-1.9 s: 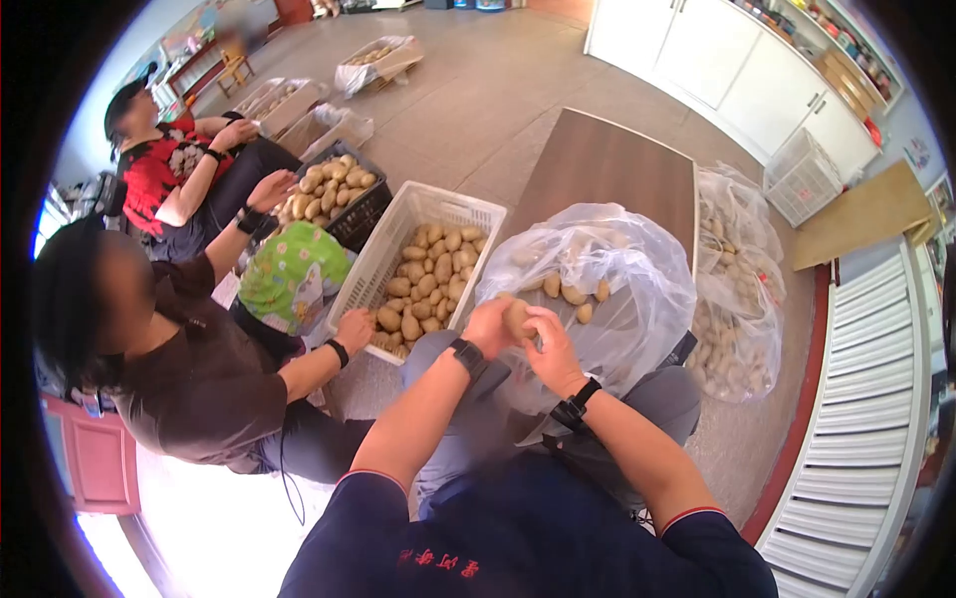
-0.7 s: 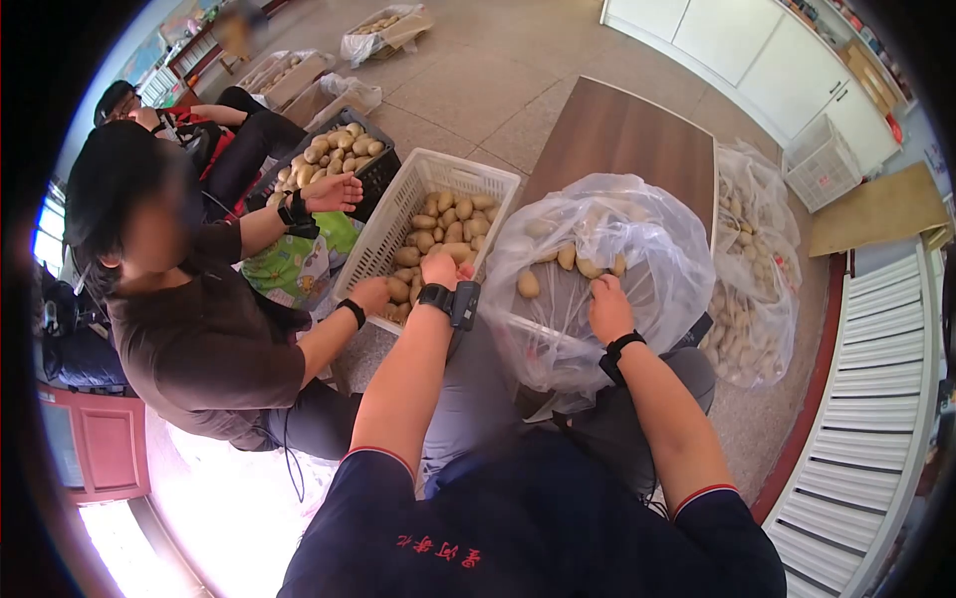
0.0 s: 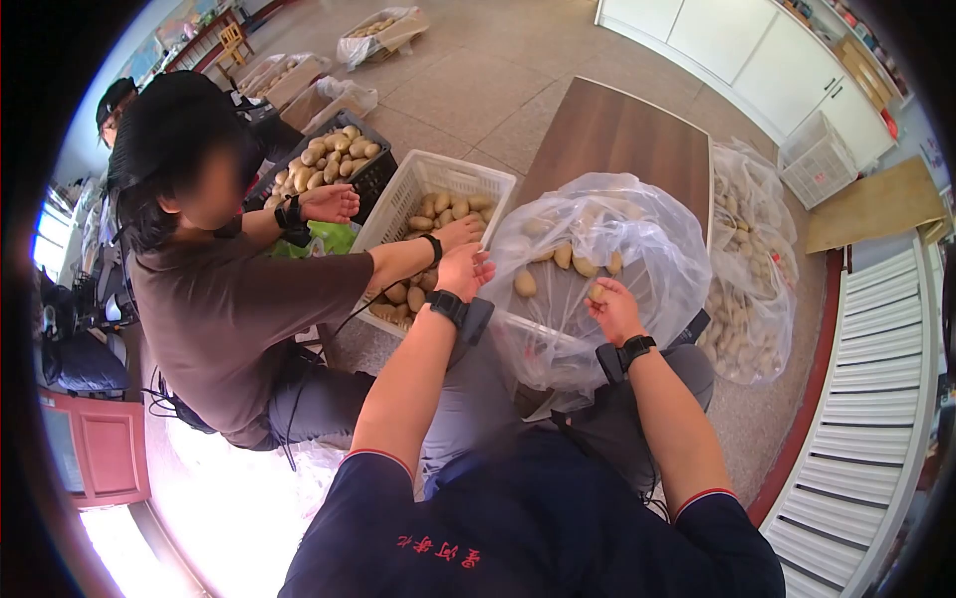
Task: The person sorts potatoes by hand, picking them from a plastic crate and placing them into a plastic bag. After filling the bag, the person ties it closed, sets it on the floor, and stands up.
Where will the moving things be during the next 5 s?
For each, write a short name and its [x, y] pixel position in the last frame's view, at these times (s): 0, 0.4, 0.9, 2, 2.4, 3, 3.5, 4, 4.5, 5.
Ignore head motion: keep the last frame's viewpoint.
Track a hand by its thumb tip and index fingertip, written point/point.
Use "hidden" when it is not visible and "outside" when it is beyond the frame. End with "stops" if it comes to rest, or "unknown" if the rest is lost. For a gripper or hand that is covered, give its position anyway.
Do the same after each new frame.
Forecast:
potato: [597, 292] [567, 295] [524, 295] hidden hidden hidden hidden hidden hidden hidden
potato: [584, 265] [584, 265] [584, 265] [584, 265] [578, 263] [573, 302] [574, 304] [556, 294] [530, 277] [516, 262]
left hand: [478, 244]/[481, 245] [514, 264]/[518, 267] [525, 270]/[532, 277] [456, 249]/[460, 253] [455, 251]/[460, 258] [477, 248]/[480, 250] [514, 267]/[515, 270] [537, 274]/[537, 276] [525, 259]/[532, 266] [504, 243]/[516, 252]
right hand: [596, 290]/[596, 281] [571, 283]/[566, 300] [528, 285]/[532, 285] [591, 259]/[598, 234] [584, 276]/[581, 257] [578, 317]/[576, 291] [572, 311]/[575, 292] [571, 278]/[557, 300] [549, 259]/[540, 286] [566, 276]/[568, 246]

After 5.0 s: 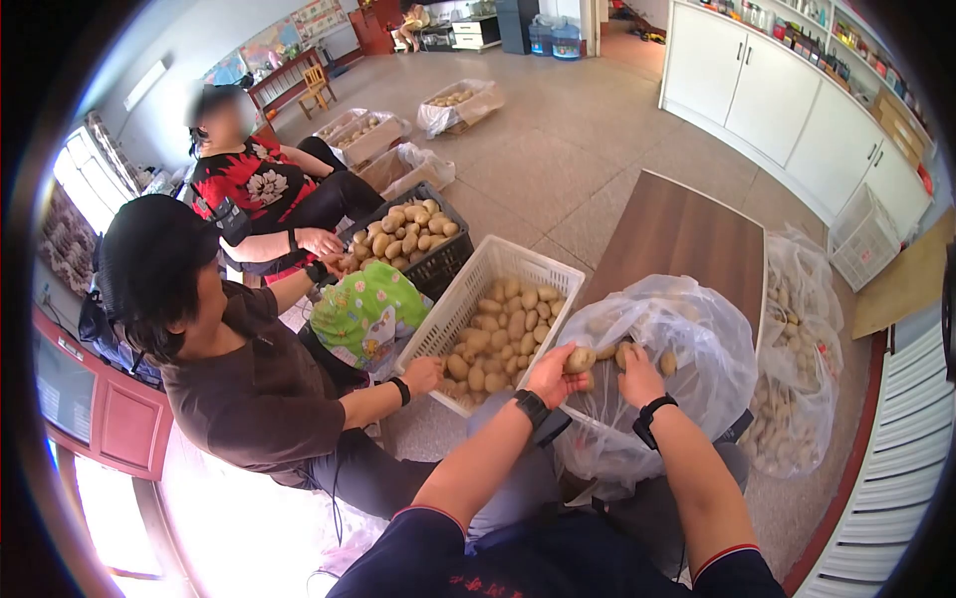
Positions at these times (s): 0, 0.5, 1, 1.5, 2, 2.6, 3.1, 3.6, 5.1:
potato: [580, 360] [556, 344] hidden hidden hidden hidden hidden hidden hidden
potato: [623, 356] [625, 352] [624, 371] hidden hidden [621, 401] [591, 399] [578, 378] hidden
potato: [668, 362] [668, 362] [668, 362] [668, 362] [668, 362] [668, 362] [668, 362] hidden [641, 404]
left hand: [571, 343]/[580, 351] [546, 331]/[557, 335] [520, 340]/[523, 342] [519, 341]/[522, 342] [561, 352]/[562, 351] [585, 390]/[586, 392] [592, 390]/[596, 391] [565, 367]/[570, 364] [524, 363]/[515, 348]
right hand: [623, 376]/[628, 348] [625, 377]/[626, 350] [626, 386]/[627, 369] [629, 400]/[631, 389] [633, 414]/[632, 399] [624, 399]/[620, 396] [600, 386]/[597, 399] [649, 372]/[653, 357] [642, 408]/[642, 398]

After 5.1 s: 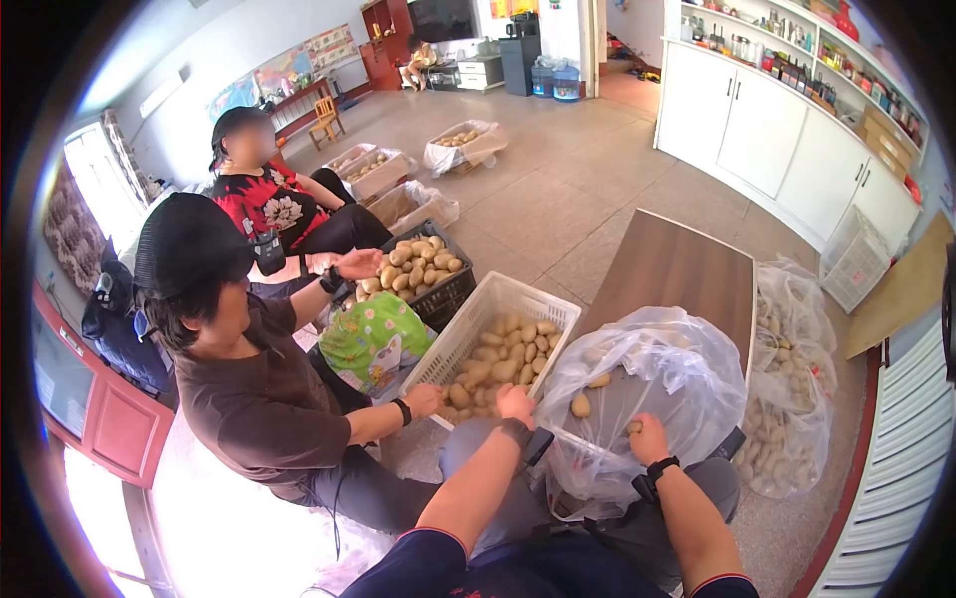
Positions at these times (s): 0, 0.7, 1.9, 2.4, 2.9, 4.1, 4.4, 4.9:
potato: [635, 428] [607, 429] [561, 404] [547, 393] hidden hidden hidden hidden
potato: [580, 405] [580, 405] [580, 405] hidden hidden [598, 427] [583, 423] [556, 395]
left hand: [523, 390]/[514, 376] [572, 404]/[575, 405] [557, 393]/[563, 392] [543, 385]/[549, 382] [525, 391]/[522, 386] [571, 409]/[574, 407] [583, 413]/[585, 412] [553, 386]/[560, 385]
right hand: [635, 430]/[636, 421] [614, 417]/[607, 430] [595, 416]/[589, 399] [586, 421]/[579, 413] [608, 435]/[604, 422] [606, 416]/[598, 431] [592, 405]/[584, 424] [604, 423]/[609, 419]

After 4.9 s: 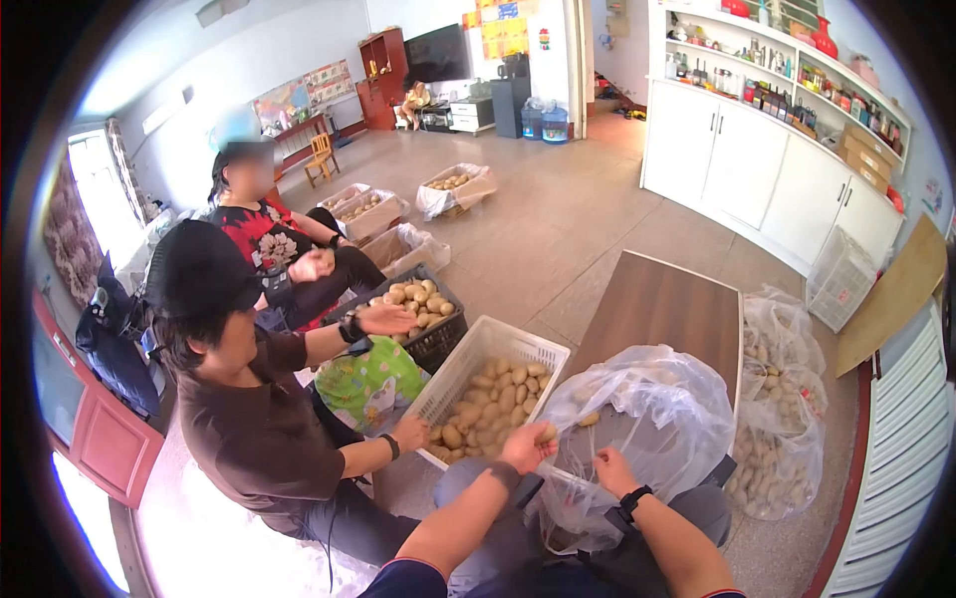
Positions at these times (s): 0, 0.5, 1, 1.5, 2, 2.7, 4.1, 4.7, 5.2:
potato: hidden hidden hidden hidden [605, 394] [610, 423] [561, 462] [545, 439] hidden
left hand: [543, 425]/[551, 424] [508, 422]/[502, 421] [503, 412]/[503, 411] [559, 426]/[561, 429] [564, 430]/[566, 435] [561, 432]/[561, 436] [563, 440]/[566, 445] [547, 429]/[551, 426] [526, 422]/[527, 415]
right hand: [595, 459]/[600, 455] [603, 470]/[610, 467] [608, 448]/[616, 438] [623, 418]/[635, 401] [604, 401]/[617, 379] [609, 434]/[614, 418] [570, 447]/[569, 470] [596, 451]/[601, 439] [630, 454]/[628, 432]

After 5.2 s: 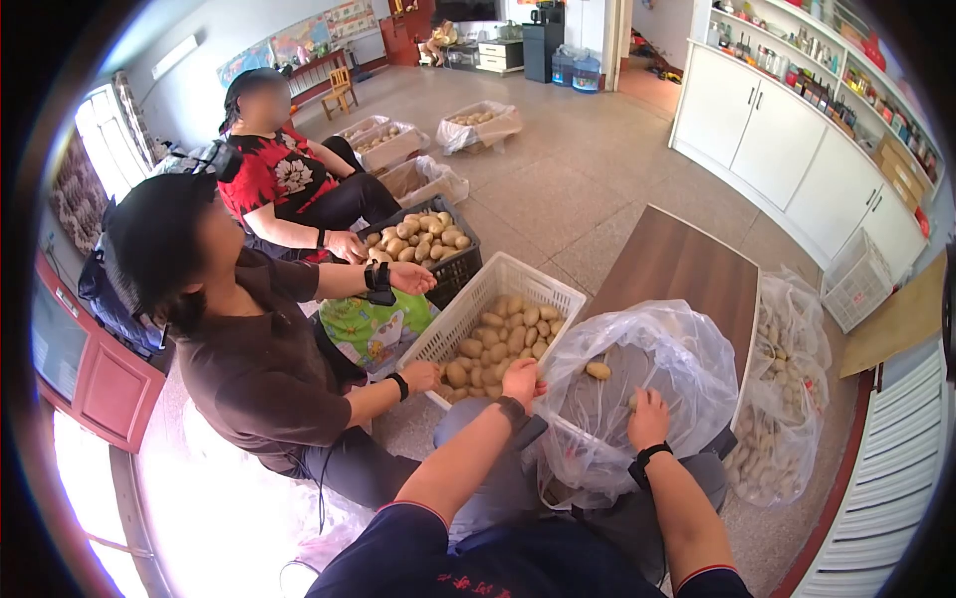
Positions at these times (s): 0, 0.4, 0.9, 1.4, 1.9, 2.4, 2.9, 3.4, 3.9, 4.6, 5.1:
potato: [597, 369] [597, 369] [597, 369] [597, 369] [597, 369] [597, 369] [597, 369] [597, 369] [594, 368] [603, 386] [610, 399]
large potato: [638, 401] [635, 406] [630, 409] [622, 415] [594, 410] [579, 403] [545, 359] hidden hidden hidden hidden
left hand: [537, 366]/[539, 359] [522, 370]/[519, 358] [517, 369]/[514, 359] [541, 370]/[545, 366] [566, 385]/[568, 385] [576, 386]/[580, 392] [535, 351]/[535, 355] [517, 353]/[513, 356] [568, 385]/[568, 384] [558, 376]/[555, 364] [567, 382]/[567, 380]
right hand: [638, 413]/[639, 390] [639, 422]/[644, 396] [631, 420]/[642, 397] [623, 415]/[619, 410] [600, 411]/[592, 403] [596, 385]/[578, 403] [596, 404]/[595, 404] [588, 402]/[594, 394] [602, 383]/[603, 367] [587, 383]/[584, 364] [620, 406]/[615, 389]

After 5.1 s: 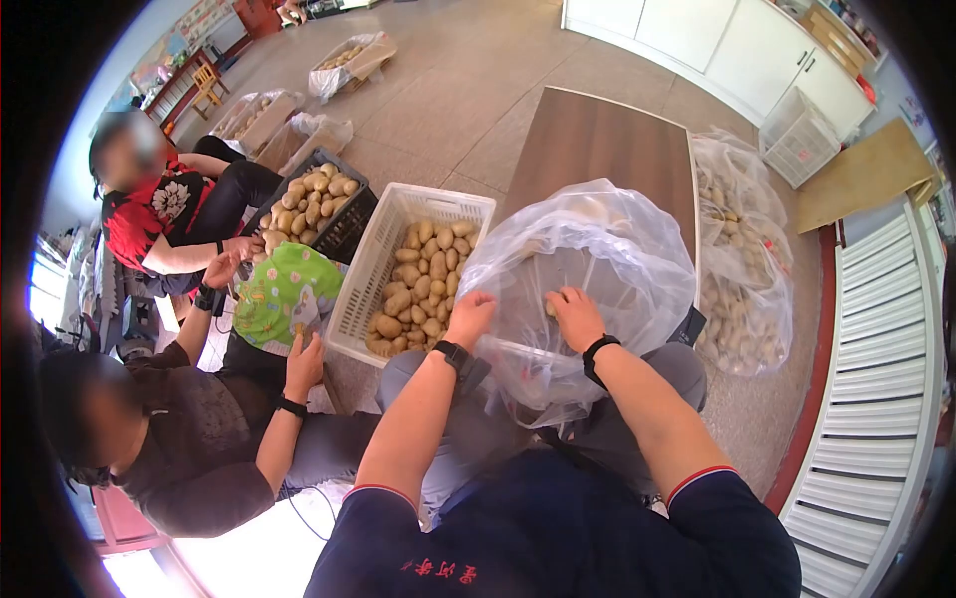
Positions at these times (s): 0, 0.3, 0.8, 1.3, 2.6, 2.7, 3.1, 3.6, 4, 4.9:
potato: [551, 305] [549, 298] [514, 301] [481, 305] hidden hidden hidden hidden hidden hidden
potato: hidden hidden [579, 317] hidden [578, 325] [575, 324] [524, 320] [499, 324] hidden hidden
left hand: [494, 304]/[495, 301] [499, 308]/[503, 306] [498, 307]/[508, 309] [471, 295]/[479, 292] [437, 300]/[435, 289] [441, 300]/[440, 291] [484, 301]/[489, 300] [491, 308]/[497, 303] [442, 291]/[446, 291] [452, 291]/[453, 288]
right hand: [562, 313]/[551, 296] [555, 307]/[553, 287] [505, 314]/[509, 338] [543, 319]/[547, 306] [587, 331]/[581, 316] [581, 326]/[578, 313] [530, 307]/[532, 328] [510, 302]/[514, 335] [529, 314]/[534, 330] [541, 286]/[546, 265]

